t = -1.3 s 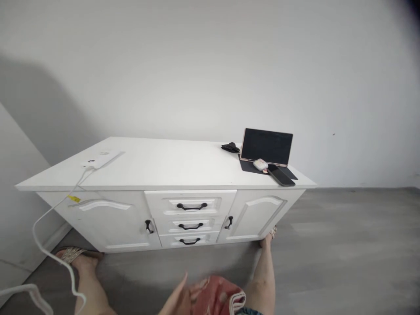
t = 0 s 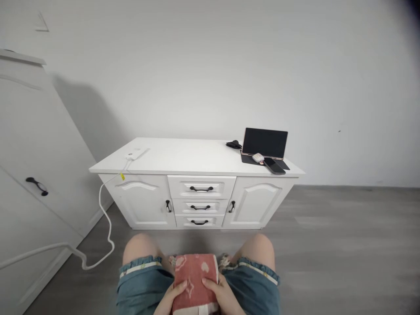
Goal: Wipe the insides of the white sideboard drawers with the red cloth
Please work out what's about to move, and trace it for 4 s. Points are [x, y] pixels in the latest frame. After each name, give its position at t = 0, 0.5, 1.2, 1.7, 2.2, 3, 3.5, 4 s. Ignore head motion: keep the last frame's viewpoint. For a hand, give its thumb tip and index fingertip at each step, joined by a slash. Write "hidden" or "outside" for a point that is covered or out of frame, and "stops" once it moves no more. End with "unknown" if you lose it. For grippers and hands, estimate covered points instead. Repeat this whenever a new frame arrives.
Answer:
red patterned cloth: [196, 283] [200, 245] [203, 233] [208, 236] [219, 234] [244, 228] [244, 203] [195, 203]
white drawer with black handle: [201, 187] [201, 187] [201, 187] [201, 187] [201, 191] [200, 211] [202, 225] [202, 225]
right hand: [202, 281]/[200, 273] [208, 245]/[202, 244] [213, 227]/[206, 229] [218, 226]/[210, 230] [230, 226]/[222, 229] [255, 222]/[251, 223] [251, 192]/[248, 194] [197, 196]/[194, 191]

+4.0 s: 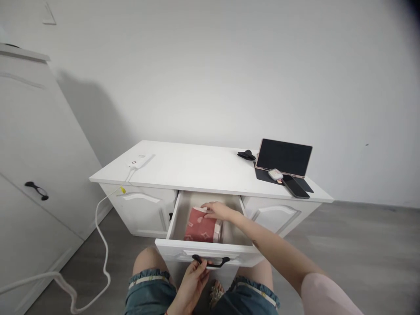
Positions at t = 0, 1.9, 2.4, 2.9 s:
red patterned cloth: [203, 227] hidden [182, 212] [216, 220]
white drawer with black handle: [210, 255] [210, 257] [211, 236] [211, 227]
left hand: [207, 261]/[204, 262] [206, 259]/[202, 263] [207, 239]/[204, 245] [207, 233]/[205, 236]

